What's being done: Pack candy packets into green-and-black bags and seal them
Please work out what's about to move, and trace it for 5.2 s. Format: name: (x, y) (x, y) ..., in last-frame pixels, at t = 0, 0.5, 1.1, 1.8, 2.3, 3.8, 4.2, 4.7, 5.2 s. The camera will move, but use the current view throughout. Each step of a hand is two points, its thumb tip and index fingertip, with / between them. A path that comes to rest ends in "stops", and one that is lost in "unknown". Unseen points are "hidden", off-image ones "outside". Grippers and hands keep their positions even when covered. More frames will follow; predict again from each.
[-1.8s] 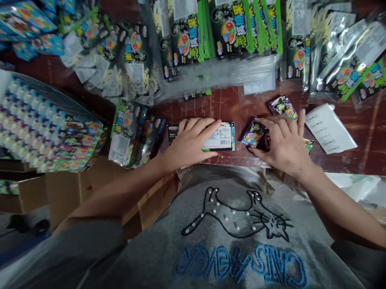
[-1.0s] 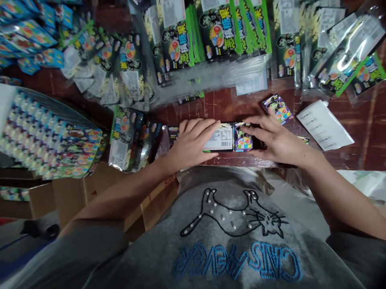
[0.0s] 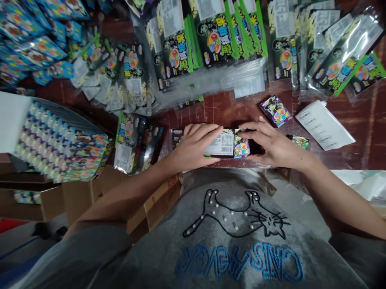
green-and-black candy bag: (204, 142) (209, 142) (212, 143) (222, 144) (220, 139) (247, 155) (250, 156) (256, 154) (248, 148)
red candy packet: (264, 146) (264, 146) (251, 145) hidden hidden hidden hidden hidden hidden
green candy packet: (300, 143) (300, 143) (300, 143) (268, 152) (257, 141) hidden hidden hidden hidden
left hand: (217, 157)/(223, 129) (223, 158)/(228, 129) (227, 158)/(232, 130) (234, 161)/(243, 133) (233, 153)/(240, 122) (253, 127)/(250, 127) (260, 125)/(255, 128) (264, 136)/(263, 130) (259, 120)/(261, 111)
right hand: (248, 158)/(237, 136) (241, 169)/(237, 134) (248, 159)/(242, 138) (269, 167)/(268, 139) (252, 157)/(246, 127) (267, 137)/(266, 133) (272, 130)/(273, 130) (290, 132)/(285, 133) (311, 140)/(335, 122)

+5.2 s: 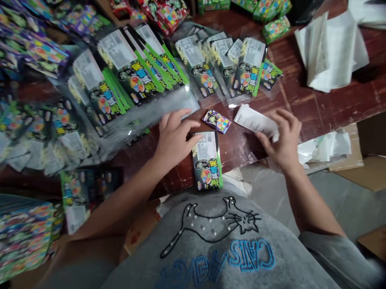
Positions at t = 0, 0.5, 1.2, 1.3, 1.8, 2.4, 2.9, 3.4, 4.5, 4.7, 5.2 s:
green-and-black candy bag: (207, 161) (208, 164) (208, 164) (208, 164) (208, 164) (204, 173) (199, 178) (177, 146) (187, 174) stops
white label sheet: (257, 122) (273, 138) (274, 136) (276, 134) (266, 125) (241, 145) stops
left hand: (205, 135)/(202, 127) (264, 123)/(253, 128) (263, 122)/(248, 126) (261, 124)/(247, 126) (253, 120)/(241, 124) (193, 152)/(196, 151) (193, 161)/(188, 157) unknown
right hand: (252, 136)/(262, 117) (290, 131)/(286, 137) (285, 123)/(277, 129) (301, 116)/(282, 119) (294, 116)/(296, 114) (201, 156)/(194, 135) (193, 155)/(171, 134) (194, 141)/(206, 106) (187, 157)/(174, 126) (184, 159)/(180, 120) (178, 158)/(179, 118)

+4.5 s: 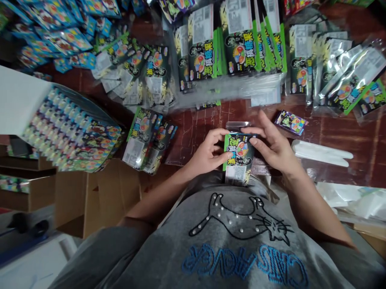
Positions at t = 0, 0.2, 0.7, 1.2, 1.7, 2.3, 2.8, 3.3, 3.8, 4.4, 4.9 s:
green-and-black candy bag: (238, 157) (239, 157) (243, 159) (245, 162) (241, 162) (153, 130) (153, 138) (125, 140) (121, 139) stops
green-and-black candy bag: hidden hidden hidden hidden hidden hidden hidden (193, 42) (204, 48) (284, 114) (237, 122)
left hand: (232, 152)/(228, 134) (229, 136)/(226, 134) (242, 134)/(239, 135) (246, 147)/(242, 143) (243, 147)/(243, 143) (162, 171)/(109, 143) (159, 163)/(144, 153) (150, 161)/(120, 148) (215, 61)/(205, 29) (270, 107)/(302, 57) (239, 117)/(242, 115)
right hand: (252, 142)/(260, 107) (253, 142)/(280, 103) (253, 139)/(275, 101) (268, 147)/(275, 115) (253, 143)/(255, 135) (157, 101)/(160, 96) (152, 119)/(153, 112) (201, 88)/(201, 71) (213, 95)/(211, 86) (336, 103)/(314, 105) (269, 107)/(263, 83)

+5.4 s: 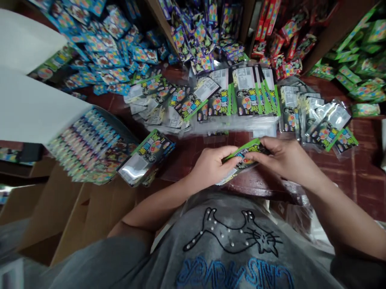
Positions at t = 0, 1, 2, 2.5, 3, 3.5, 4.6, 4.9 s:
green-and-black candy bag: (241, 159) (232, 163) (231, 162) (231, 162) (231, 162) (231, 162) (231, 172) (211, 174)
blue candy packet: hidden hidden (155, 63) (206, 107) (255, 149) (255, 149) (255, 149) (247, 150)
purple candy packet: hidden hidden (214, 71) (239, 118) (260, 158) (260, 158) (260, 158) (257, 155)
green candy packet: hidden hidden hidden hidden (359, 65) (375, 128) hidden hidden
left hand: (239, 161)/(242, 155) (216, 154)/(213, 147) (172, 68)/(167, 60) (252, 170)/(262, 140) (288, 83)/(294, 66) (294, 126)/(307, 112) (223, 192)/(245, 177) (211, 186)/(217, 167)
right hand: (247, 157)/(248, 155) (236, 151)/(238, 152) (220, 77)/(210, 57) (265, 151)/(259, 140) (343, 65)/(347, 72) (340, 136)/(359, 149) (255, 172)/(260, 140) (245, 166)/(247, 143)

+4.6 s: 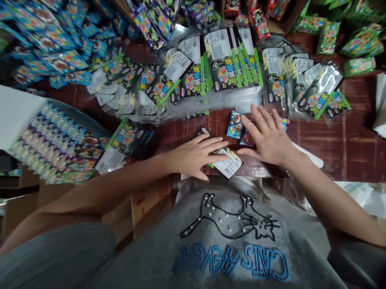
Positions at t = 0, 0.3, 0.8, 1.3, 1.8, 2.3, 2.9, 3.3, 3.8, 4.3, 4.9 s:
green-and-black candy bag: (217, 155) (198, 160) (188, 155) (188, 153) (189, 154) (195, 155) (195, 154) (196, 156) (195, 157) (197, 155) (202, 152)
blue candy packet: (235, 125) (231, 130) (219, 148) (217, 145) (219, 150) (222, 152) hidden hidden hidden hidden hidden
purple candy packet: (247, 136) (244, 135) (235, 150) (233, 150) (233, 154) (231, 154) (227, 154) (225, 154) (225, 154) hidden hidden
red candy packet: hidden hidden (237, 151) (235, 152) (235, 154) (235, 149) (230, 148) (229, 154) (240, 151) (228, 151) (227, 149)
left hand: (210, 176)/(230, 158) (198, 171)/(201, 152) (190, 168)/(188, 142) (191, 166)/(188, 140) (191, 164)/(192, 140) (197, 167)/(200, 142) (197, 167)/(201, 141) (200, 167)/(201, 142) (199, 168)/(201, 144) (202, 166)/(203, 140) (205, 165)/(207, 138)
right hand: (239, 150)/(242, 116) (230, 147)/(231, 122) (229, 159)/(217, 144) (224, 156)/(215, 141) (224, 161)/(218, 145) (234, 162)/(225, 134) (230, 162)/(222, 130) (226, 170)/(221, 136) (234, 167)/(230, 135) (230, 162)/(221, 132) (232, 173)/(230, 133)

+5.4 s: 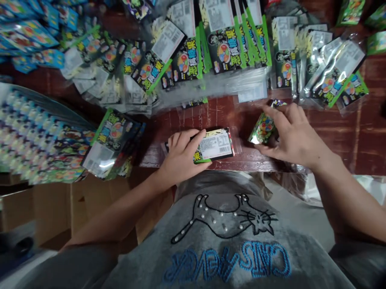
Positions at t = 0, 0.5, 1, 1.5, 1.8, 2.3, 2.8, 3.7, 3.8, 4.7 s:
green-and-black candy bag: (201, 146) (218, 145) (239, 148) (243, 150) (233, 145) (233, 146) (232, 152) (228, 155) (229, 156) (251, 158)
green candy packet: (262, 129) (240, 112) (259, 102) (249, 105) (243, 106) (243, 119) hidden hidden hidden hidden
left hand: (207, 160)/(206, 131) (222, 140)/(213, 132) (239, 139)/(231, 136) (241, 150)/(236, 124) (235, 137)/(227, 107) (232, 141)/(223, 114) (230, 138)/(228, 125) (225, 129)/(223, 130) (228, 130)/(225, 129) (257, 141)/(253, 136)
right hand: (254, 144)/(262, 107) (246, 108)/(247, 101) (264, 105)/(256, 106) unknown

